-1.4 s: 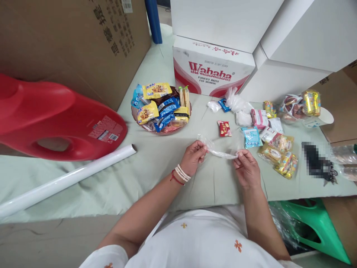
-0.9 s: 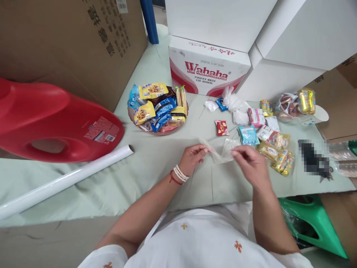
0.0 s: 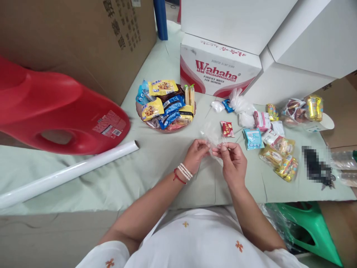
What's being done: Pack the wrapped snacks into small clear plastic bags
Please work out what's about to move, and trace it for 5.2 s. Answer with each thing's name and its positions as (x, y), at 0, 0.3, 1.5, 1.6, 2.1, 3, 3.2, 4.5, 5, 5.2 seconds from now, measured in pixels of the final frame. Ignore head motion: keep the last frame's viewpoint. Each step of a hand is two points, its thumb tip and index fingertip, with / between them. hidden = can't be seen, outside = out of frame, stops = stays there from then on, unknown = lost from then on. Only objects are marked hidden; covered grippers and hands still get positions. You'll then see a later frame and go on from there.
clear plastic wrap sheet: (213, 139) (223, 147) (214, 154) (217, 150) (227, 152) (226, 152) (226, 144) (214, 148) (222, 149) (225, 150)
left hand: (213, 145)/(207, 145) (206, 139)/(202, 144) (203, 135)/(202, 142) (204, 136)/(203, 142) (214, 148)/(209, 148) (217, 154)/(215, 159) (216, 153)/(217, 149) (188, 134)/(188, 138) (200, 149)/(206, 139) (209, 156)/(213, 151)
right hand: (223, 146)/(222, 147) (240, 145)/(238, 145) (220, 151)/(221, 149) (224, 149)/(225, 148) (229, 149)/(232, 147) (225, 147)/(226, 149) (219, 149)/(220, 151) (243, 153)/(245, 155) (242, 158)/(245, 161) (242, 158)/(245, 160)

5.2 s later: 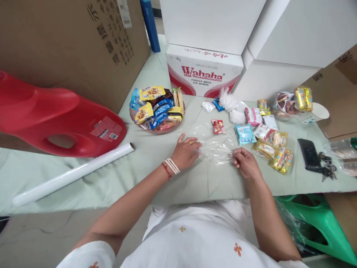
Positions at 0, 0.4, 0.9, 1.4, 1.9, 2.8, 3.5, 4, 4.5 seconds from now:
clear plastic wrap sheet: (212, 145) (209, 148) (207, 149) (201, 157) (205, 166) (201, 165) stops
blue cookie packet: (218, 105) (218, 105) (218, 105) (216, 102) (218, 104) (217, 122) (229, 169) (201, 160) (203, 160)
red snack packet: (218, 127) (218, 127) (218, 127) (218, 127) (218, 127) (217, 130) (230, 180) hidden hidden
left hand: (199, 153)/(203, 148) (187, 158)/(190, 161) (188, 164)/(180, 170) (184, 179)/(195, 168) (183, 184)/(194, 174) (187, 178)/(188, 162) (182, 169)/(179, 151) (184, 169)/(177, 151) (177, 171)/(184, 158)
right hand: (232, 153)/(235, 155) (233, 152)/(236, 154) (233, 152)/(238, 154) (217, 107)/(219, 103) (221, 111)/(220, 105) (214, 129)/(220, 126) (226, 176)/(224, 168) (201, 169)/(197, 154) (206, 168)/(201, 153)

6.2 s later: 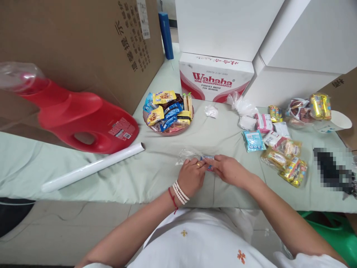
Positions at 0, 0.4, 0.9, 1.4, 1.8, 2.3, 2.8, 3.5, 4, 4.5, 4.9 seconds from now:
clear plastic wrap sheet: (201, 159) (204, 164) (213, 161) (212, 159) (219, 161) (258, 161) (259, 163) (259, 163) (259, 163) (257, 163) (283, 165)
blue cookie packet: (208, 162) (206, 164) (210, 160) (210, 159) (223, 161) hidden hidden hidden hidden hidden hidden
red snack packet: hidden hidden hidden hidden (216, 160) (258, 161) (259, 163) (259, 163) (259, 163) (257, 163) (283, 165)
pink plastic bowl: (168, 118) (168, 118) (168, 118) (168, 118) (168, 118) (168, 118) (168, 114) (220, 126) (202, 117) (178, 163) (268, 154)
heap of assorted wrapped snacks: (168, 112) (168, 112) (168, 112) (168, 112) (168, 112) (168, 112) (168, 109) (213, 123) (202, 121) (211, 114) (211, 114)
yellow cookie packet: (164, 97) (164, 97) (164, 97) (164, 97) (164, 97) (164, 97) (163, 95) (172, 105) stops
left hand: (203, 171)/(210, 167) (188, 157)/(184, 154) (211, 163)/(215, 165) (209, 162)/(205, 158) (224, 185)/(229, 168) (176, 169)/(177, 164) (178, 132)/(178, 130) (209, 149)/(209, 148) (183, 125)/(186, 120) (166, 131)/(169, 142) (237, 181)/(228, 180)
right hand: (213, 168)/(203, 162) (215, 172)/(200, 167) (217, 180)/(207, 176) (219, 166)/(216, 163) (225, 170)/(221, 162) (269, 164)/(268, 160) (271, 163)/(270, 159) (267, 166)/(265, 163) (274, 177)/(269, 174) (257, 163)/(258, 166) (287, 168)/(283, 160)

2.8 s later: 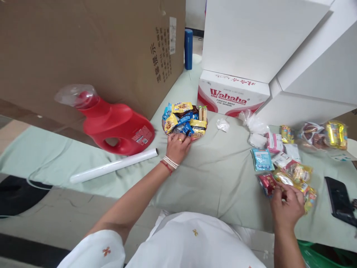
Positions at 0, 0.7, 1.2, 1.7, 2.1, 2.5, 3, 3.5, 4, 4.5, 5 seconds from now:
clear plastic wrap sheet: (267, 183) (267, 183) (267, 183) (265, 183) (292, 191) (240, 189) (247, 192) (239, 175) stops
red snack packet: (267, 183) (267, 183) (267, 183) (265, 183) (292, 191) (240, 189) (247, 192) (239, 175) stops
pink plastic bowl: (185, 125) (232, 150) (214, 131) (186, 177) (259, 193) (262, 200) (256, 185) stops
heap of assorted wrapped snacks: (185, 121) (231, 141) (218, 133) (222, 133) stops
yellow cookie packet: (182, 107) (188, 115) stops
light blue snack bundle: (262, 159) (262, 159) (262, 159) (262, 159) (262, 159) (262, 159) (260, 156) (281, 168) (261, 176) stops
orange-yellow pastry bundle: (283, 178) (283, 178) (283, 178) (283, 178) (283, 178) (283, 178) hidden hidden hidden (279, 181) (257, 193)
left hand: (191, 143)/(191, 141) (222, 167)/(221, 166) (196, 136)/(200, 132) (183, 144)/(185, 154) (246, 204)/(237, 201) (247, 212)/(253, 212) (241, 199)/(246, 196) (233, 186)/(243, 169) (227, 162)/(230, 160) (213, 164)/(216, 158) (205, 164)/(213, 157)
right hand: (279, 188)/(279, 182) (275, 189)/(273, 185) (282, 202)/(276, 198) (265, 184)/(265, 186) (296, 196)/(293, 186) (245, 192)/(241, 184) (260, 158)/(265, 158) (283, 171)/(278, 164) (280, 170)/(277, 162) (280, 177)/(282, 174) (263, 190)/(255, 185)

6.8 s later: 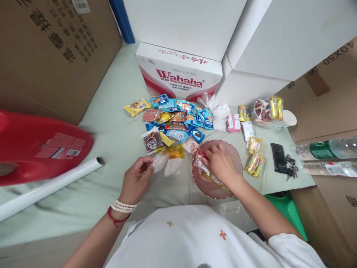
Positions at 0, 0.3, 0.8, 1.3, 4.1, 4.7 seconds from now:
pink and white snack bundle: (234, 123) (232, 123) (253, 135) (229, 162) hidden hidden
yellow candy stick bundle: (255, 165) (255, 165) (255, 165) (254, 164) (219, 174) (219, 174)
white flat snack packet: (248, 130) (248, 130) (248, 130) (248, 130) hidden (206, 150)
small crumpled plastic bag: (160, 162) (150, 168) (151, 143) (176, 172) (161, 176) (169, 175)
white folded plastic bag: (173, 167) (185, 168) stops
left hand: (154, 165)/(153, 162) (144, 172)/(142, 171) (144, 150)/(147, 150) (173, 178)/(176, 178) (156, 181)/(158, 181) (164, 181)/(167, 181)
right hand: (201, 159)/(202, 155) (235, 120)/(238, 123) (252, 135)/(248, 133) (263, 158)/(264, 161) unknown

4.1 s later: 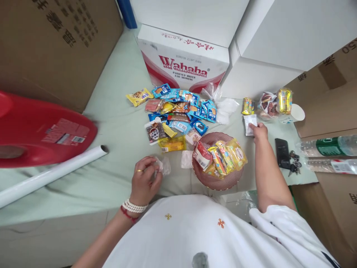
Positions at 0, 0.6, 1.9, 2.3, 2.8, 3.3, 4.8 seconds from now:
white flat snack packet: hidden (209, 142) (217, 145) stops
small yellow candy bundle: (248, 106) (248, 106) (248, 109) (229, 162) stops
bagged brown and gold snacks: (276, 103) (276, 103) (276, 103) (276, 103) (278, 100) (290, 126) (295, 123)
small crumpled plastic bag: (163, 165) (171, 165) (161, 170) (173, 164) (172, 168) (173, 166) (177, 164)
left hand: (159, 170)/(161, 170) (166, 170)/(169, 170) (153, 173)/(155, 172) (166, 168)/(168, 168) (163, 170)/(166, 169) (167, 167)/(169, 166) (173, 168)/(176, 166)

